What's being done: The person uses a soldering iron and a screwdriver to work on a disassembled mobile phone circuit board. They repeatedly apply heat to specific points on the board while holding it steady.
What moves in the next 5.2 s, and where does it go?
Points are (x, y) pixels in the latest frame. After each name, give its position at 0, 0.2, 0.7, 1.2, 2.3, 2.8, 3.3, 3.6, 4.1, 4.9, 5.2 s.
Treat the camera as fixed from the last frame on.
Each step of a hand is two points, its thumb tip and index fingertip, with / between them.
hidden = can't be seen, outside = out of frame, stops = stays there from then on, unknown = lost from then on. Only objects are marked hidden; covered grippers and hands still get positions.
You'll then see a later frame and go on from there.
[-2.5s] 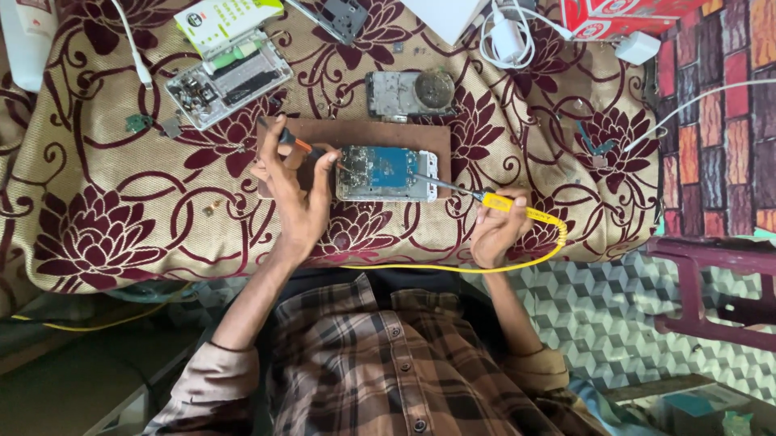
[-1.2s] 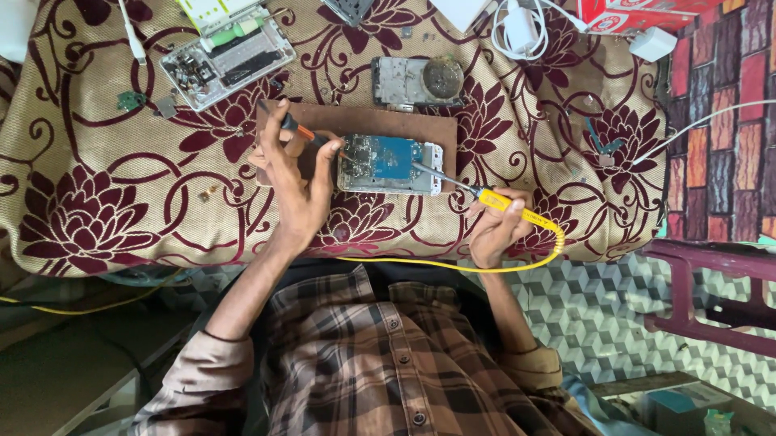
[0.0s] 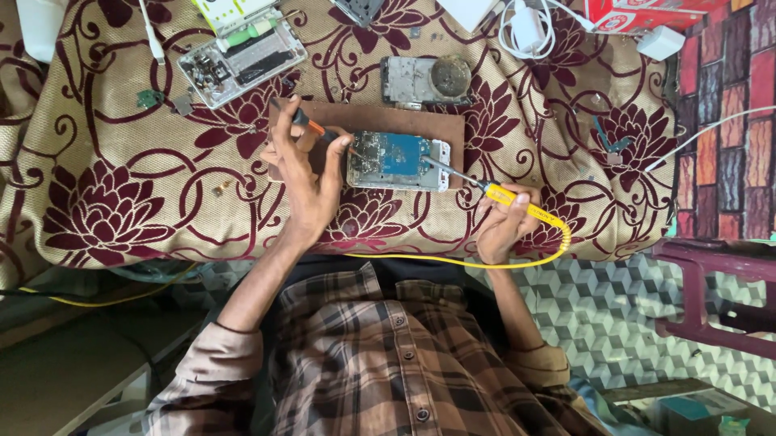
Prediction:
yellow soldering iron: (500, 194) (499, 193) (499, 197) (500, 201) (499, 198) (500, 199) (488, 214) (489, 196) (544, 170) (517, 183) (511, 186)
right hand: (526, 197)/(508, 189) (526, 194)/(506, 187) (530, 201)/(505, 190) (527, 203)/(506, 193) (526, 201)/(508, 190) (524, 199)/(508, 193) (506, 212)/(496, 213) (505, 190)/(504, 196) (586, 169)/(552, 168) (543, 184)/(520, 175) (535, 185)/(514, 178)

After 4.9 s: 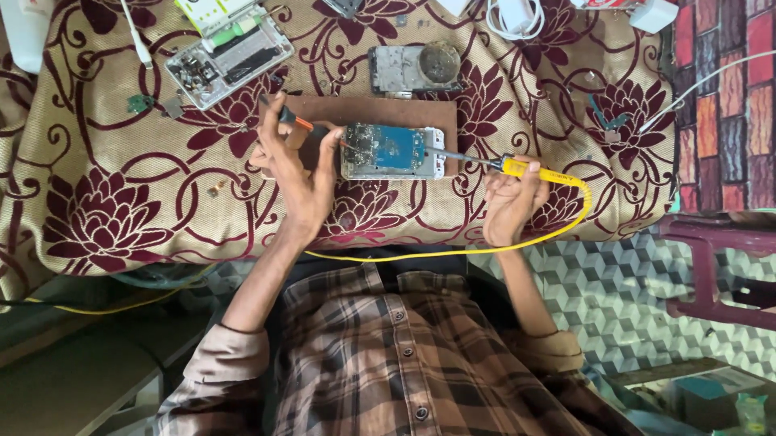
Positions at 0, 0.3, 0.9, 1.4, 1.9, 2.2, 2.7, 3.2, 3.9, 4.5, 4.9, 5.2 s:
yellow soldering iron: (515, 168) (509, 172) (505, 173) (507, 178) (505, 185) (504, 185) (506, 183) (504, 182) (487, 201) (507, 186) (503, 189) (504, 192)
left hand: (335, 134)/(279, 98) (337, 139)/(279, 104) (336, 137)/(277, 105) (337, 135)/(277, 105) (337, 137)/(278, 106) (338, 132)/(276, 99) (339, 134)/(277, 102) (339, 133)/(278, 99) (346, 137)/(297, 104) (345, 134)/(279, 103) (346, 134)/(292, 102) (347, 132)/(283, 94)
right hand: (541, 167)/(517, 160) (533, 170)/(512, 164) (527, 173)/(508, 166) (528, 178)/(512, 170) (527, 183)/(512, 176) (526, 186)/(513, 178) (529, 185)/(513, 176) (524, 181)/(508, 175) (496, 200)/(498, 198) (528, 190)/(515, 181) (521, 191)/(511, 183) (523, 195)/(513, 185)

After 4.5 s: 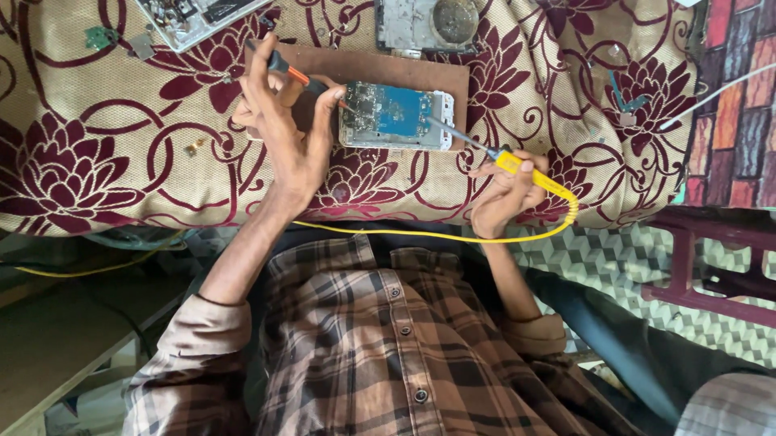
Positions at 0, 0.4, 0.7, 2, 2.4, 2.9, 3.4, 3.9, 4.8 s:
yellow soldering iron: (509, 163) (505, 167) (505, 169) (499, 170) (500, 170) (501, 168) (521, 146) (532, 143) (534, 54)
left hand: (342, 94)/(268, 51) (342, 94)/(283, 51) (344, 91)/(272, 41) (344, 99)/(310, 62) (344, 95)/(300, 52) (340, 93)/(282, 46) (343, 89)/(283, 43) (343, 91)/(280, 46) (347, 84)/(287, 35)
right hand: (531, 170)/(518, 159) (524, 170)/(514, 161) (525, 174)/(515, 163) (520, 174)/(509, 163) (519, 174)/(509, 162) (520, 171)/(510, 158) (542, 144)/(527, 140) (559, 140)/(536, 154) (552, 46)/(544, 58)

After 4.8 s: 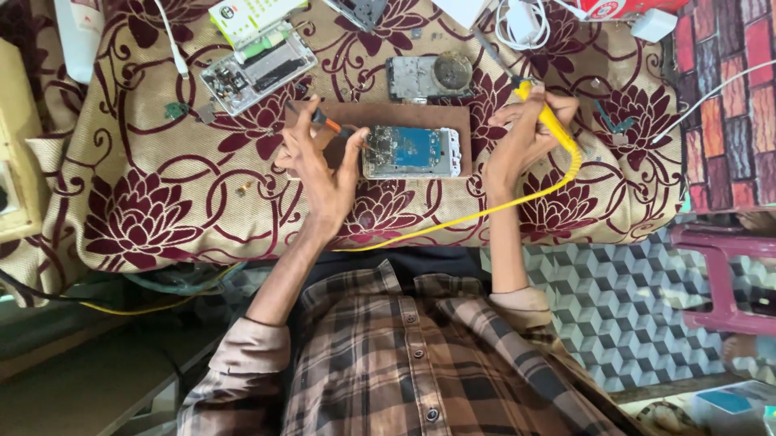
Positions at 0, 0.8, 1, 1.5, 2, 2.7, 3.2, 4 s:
yellow soldering iron: (526, 94) (490, 108) (502, 105) (498, 107) (496, 104) (490, 97) (503, 127) (527, 158)
right hand: (541, 86)/(536, 97) (492, 100)/(494, 116) (507, 100)/(505, 111) (508, 98)/(504, 110) (507, 95)/(505, 112) (491, 88)/(491, 99) (504, 138)/(510, 124) (553, 155)/(527, 153)

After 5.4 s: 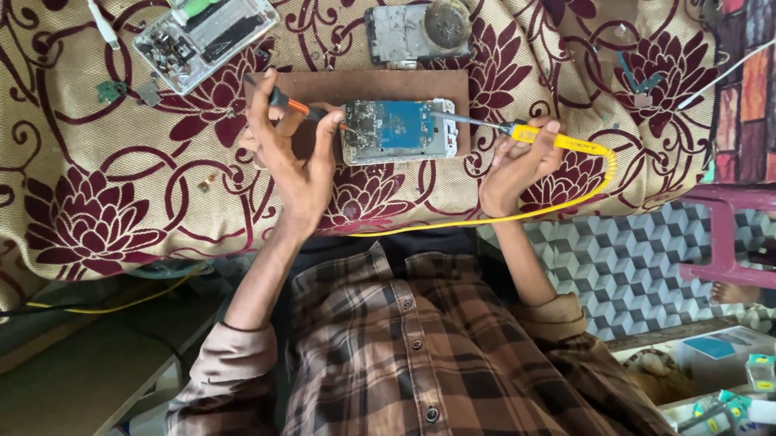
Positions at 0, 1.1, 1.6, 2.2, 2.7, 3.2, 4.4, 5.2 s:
yellow soldering iron: (525, 133) (519, 133) (515, 95) (504, 60) (517, 37) (517, 56) (525, 87) (524, 134)
orange and black screwdriver: (297, 107) (301, 102) (304, 98) (308, 94) (308, 94) (305, 94) stops
left hand: (332, 119)/(272, 83) (339, 117)/(275, 80) (345, 112)/(279, 76) (349, 102)/(282, 63) (350, 105)/(284, 64) (349, 108)/(283, 66) (344, 105)/(275, 66) (346, 110)/(277, 72)
right hand: (559, 132)/(530, 129) (543, 119)/(527, 127) (503, 79)/(502, 94) (486, 45)/(494, 64) (495, 30)/(497, 34) (535, 27)/(531, 56) (540, 71)/(527, 92) (549, 125)/(525, 132)

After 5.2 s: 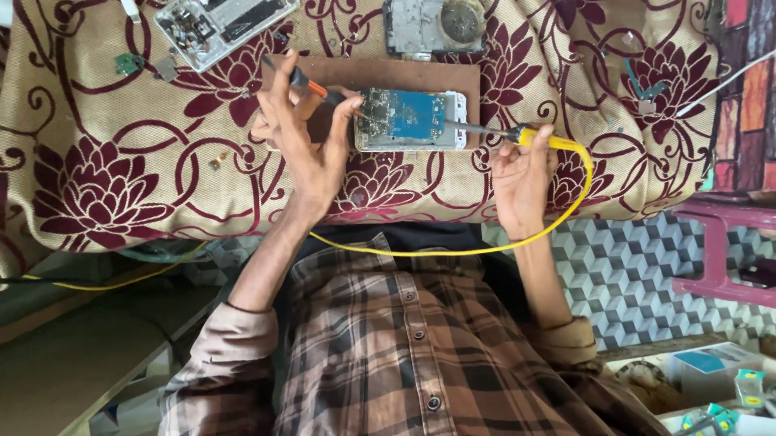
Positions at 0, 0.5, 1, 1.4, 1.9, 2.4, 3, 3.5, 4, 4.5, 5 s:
yellow soldering iron: (529, 137) (497, 128) (539, 133) (527, 160) (523, 163) (525, 167) (526, 151) (538, 123) (542, 100) (529, 150) (515, 163)
right hand: (553, 129)/(529, 135) (505, 134)/(499, 119) (551, 141)/(546, 125) (533, 166)/(533, 150) (544, 164)/(529, 154) (543, 169)/(534, 156) (549, 148)/(533, 141) (559, 111)/(539, 121) (554, 78)/(555, 112) (538, 136)/(539, 160) (525, 153)/(527, 164)

